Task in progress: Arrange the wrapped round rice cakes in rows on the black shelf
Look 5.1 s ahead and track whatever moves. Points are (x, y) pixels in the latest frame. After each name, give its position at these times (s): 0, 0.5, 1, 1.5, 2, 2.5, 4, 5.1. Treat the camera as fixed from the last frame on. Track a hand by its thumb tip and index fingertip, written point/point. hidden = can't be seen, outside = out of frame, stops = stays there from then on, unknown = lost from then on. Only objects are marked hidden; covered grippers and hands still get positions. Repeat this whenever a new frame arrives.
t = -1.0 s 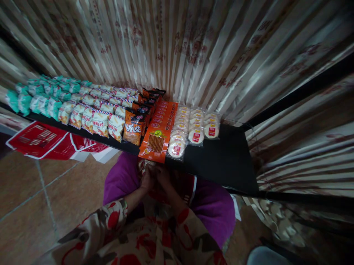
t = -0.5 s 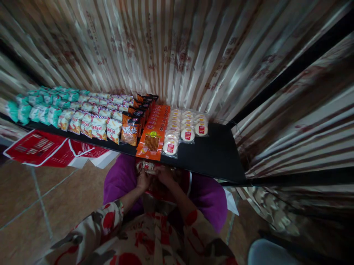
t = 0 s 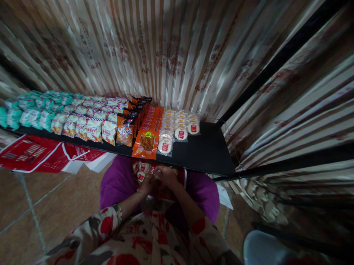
wrapped round rice cake with red label: (159, 173) (165, 177) (171, 170) (177, 164) (182, 156) (185, 153) (182, 139) (183, 138)
left hand: (156, 181)/(157, 178) (164, 179)/(161, 180) (167, 173)/(167, 172) (174, 167)/(174, 168) (176, 167)/(176, 160) (178, 169)/(179, 157) (184, 158)/(187, 150) (184, 158)/(186, 147)
right hand: (159, 173)/(156, 171) (165, 167)/(162, 162) (178, 161)/(176, 158) (183, 165)/(184, 160) (188, 156)/(190, 151) (190, 153)/(191, 149) (187, 138)/(187, 136) (188, 138)/(190, 135)

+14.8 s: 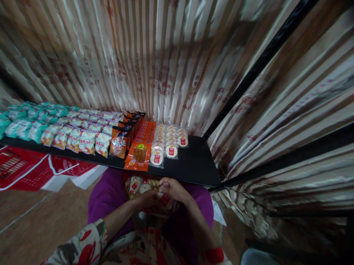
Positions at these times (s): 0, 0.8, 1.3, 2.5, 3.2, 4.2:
wrapped round rice cake with red label: (163, 197) (165, 175) (170, 169) (173, 157) stops
left hand: (166, 205)/(164, 205) (166, 180)/(168, 177) (171, 173)/(170, 172) (171, 171)/(172, 162) stops
right hand: (159, 190)/(159, 188) (169, 173)/(170, 167) (174, 170)/(173, 167) (177, 157)/(177, 156) (177, 156)/(177, 153) (176, 157)/(179, 152)

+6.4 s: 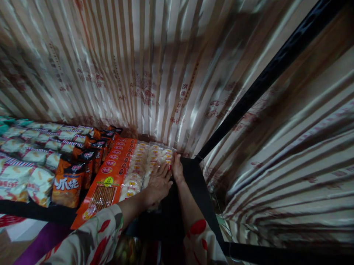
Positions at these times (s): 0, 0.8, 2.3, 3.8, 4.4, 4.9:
wrapped round rice cake with red label: (128, 195) (128, 195) (131, 200) (174, 193) (171, 181) (169, 177)
left hand: (173, 182)/(172, 171) (171, 182)/(171, 171) (123, 221)/(125, 204) (175, 216)/(175, 199) (173, 195)/(173, 181) (173, 191)/(170, 177)
right hand: (179, 155)/(173, 153) (180, 155)/(175, 152) (130, 223)/(133, 206) (180, 211)/(176, 201) (179, 192)/(175, 185) (178, 185)/(174, 179)

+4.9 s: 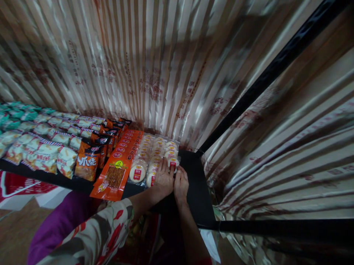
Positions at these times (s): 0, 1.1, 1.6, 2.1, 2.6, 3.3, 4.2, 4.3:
wrapped round rice cake with red label: (152, 179) (152, 179) (152, 179) (153, 181) (159, 181) (176, 175) (173, 171) (172, 171)
left hand: (175, 176)/(173, 165) (149, 190)/(152, 177) (140, 191)/(142, 176) (148, 198)/(149, 182) (153, 200)/(156, 185) (173, 189)/(174, 177) (170, 186)/(170, 171) (170, 186)/(170, 171)
right hand: (180, 172)/(176, 167) (175, 175)/(174, 167) (158, 192)/(158, 182) (159, 191)/(160, 183) (164, 193)/(164, 185) (179, 186)/(179, 179) (176, 180)/(177, 174) (176, 180)/(177, 174)

